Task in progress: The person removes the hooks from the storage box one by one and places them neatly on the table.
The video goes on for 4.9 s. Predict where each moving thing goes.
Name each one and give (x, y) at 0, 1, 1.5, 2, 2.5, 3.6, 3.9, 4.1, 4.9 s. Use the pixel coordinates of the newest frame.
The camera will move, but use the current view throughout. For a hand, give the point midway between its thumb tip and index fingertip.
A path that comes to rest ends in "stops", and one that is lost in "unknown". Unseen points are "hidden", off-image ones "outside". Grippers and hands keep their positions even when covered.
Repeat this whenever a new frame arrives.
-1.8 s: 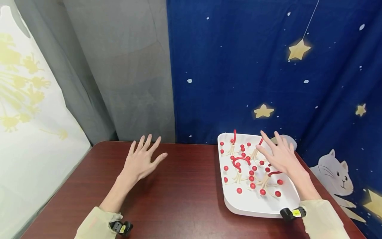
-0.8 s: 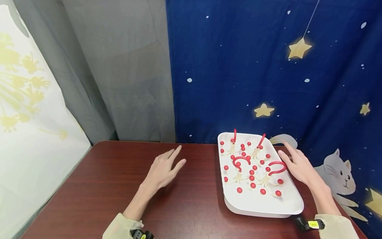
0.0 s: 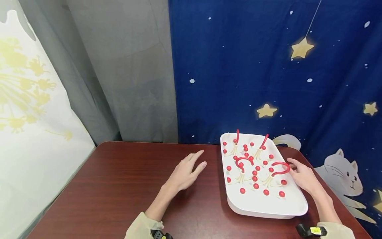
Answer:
white plastic storage box: (260, 176) (253, 176) (246, 174) stops
red and cream multi-prong hook: (242, 175) (235, 174) (228, 173) (227, 170) (223, 158) (187, 147) (187, 149) (188, 149) (190, 149)
red and cream multi-prong hook: (270, 179) (263, 178) (256, 177) stops
red and cream multi-prong hook: (236, 146) (230, 145) (224, 145) stops
red and cream multi-prong hook: (260, 151) (254, 150) (247, 149) stops
left hand: (202, 157) (224, 158) (225, 160) (224, 157) (216, 146) (180, 136) (180, 137) (181, 137) (184, 138)
right hand: (285, 165) (276, 167) (269, 165) stops

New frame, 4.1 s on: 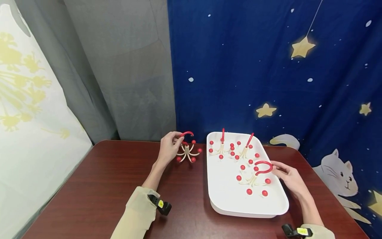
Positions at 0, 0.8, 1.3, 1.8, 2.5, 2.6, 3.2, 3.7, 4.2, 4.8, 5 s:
left hand: (180, 137) (183, 138) (181, 136) (186, 136) (212, 145) (215, 146) (235, 156) (248, 162) (256, 164) stops

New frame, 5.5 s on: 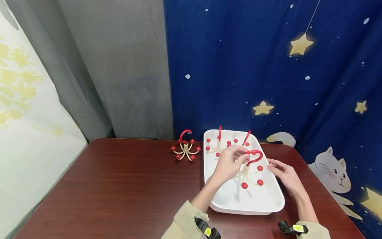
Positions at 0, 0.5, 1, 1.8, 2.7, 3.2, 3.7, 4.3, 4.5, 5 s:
red and cream multi-prong hook: (247, 168) (232, 162) (216, 158) (189, 153) (159, 148) (153, 145) stops
left hand: (245, 155) (230, 149) (213, 145) (184, 140) (150, 134) (145, 132) (142, 133) (139, 130) (137, 127) (148, 126)

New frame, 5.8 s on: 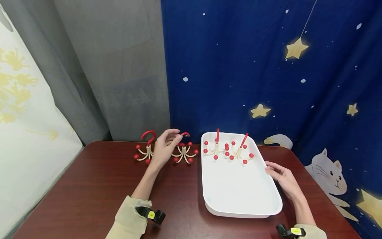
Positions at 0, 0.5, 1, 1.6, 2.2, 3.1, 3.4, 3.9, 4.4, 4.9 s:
red and cream multi-prong hook: (217, 146) (217, 146) (217, 146) (217, 146) (217, 146) (217, 141) (215, 139) (210, 142) (196, 146) (179, 150)
left hand: (177, 134) (193, 135) (204, 139) (212, 136) (215, 136) (217, 132) (215, 130) (210, 131) (196, 135) (177, 140)

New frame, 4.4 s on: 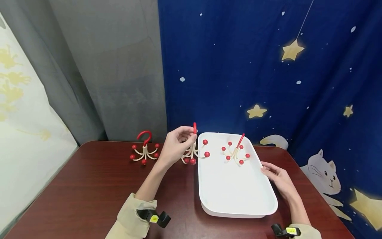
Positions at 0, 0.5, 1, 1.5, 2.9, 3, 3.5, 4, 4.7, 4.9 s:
red and cream multi-prong hook: (193, 146) (175, 150) (163, 157) (146, 165) (131, 184) stops
left hand: (192, 135) (173, 140) (157, 147) (139, 155) (119, 175) (118, 174) (115, 160) (128, 153) (155, 149) (164, 148)

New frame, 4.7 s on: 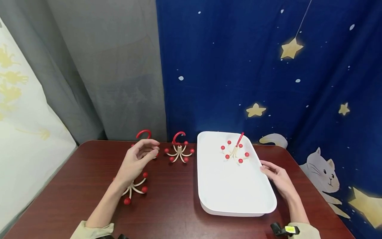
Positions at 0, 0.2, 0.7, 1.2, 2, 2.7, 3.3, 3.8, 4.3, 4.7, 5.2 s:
left hand: (154, 148) (163, 147) (182, 147) (195, 144) (211, 139) (230, 141) (233, 141) (235, 141) (239, 143) (240, 143) (239, 139)

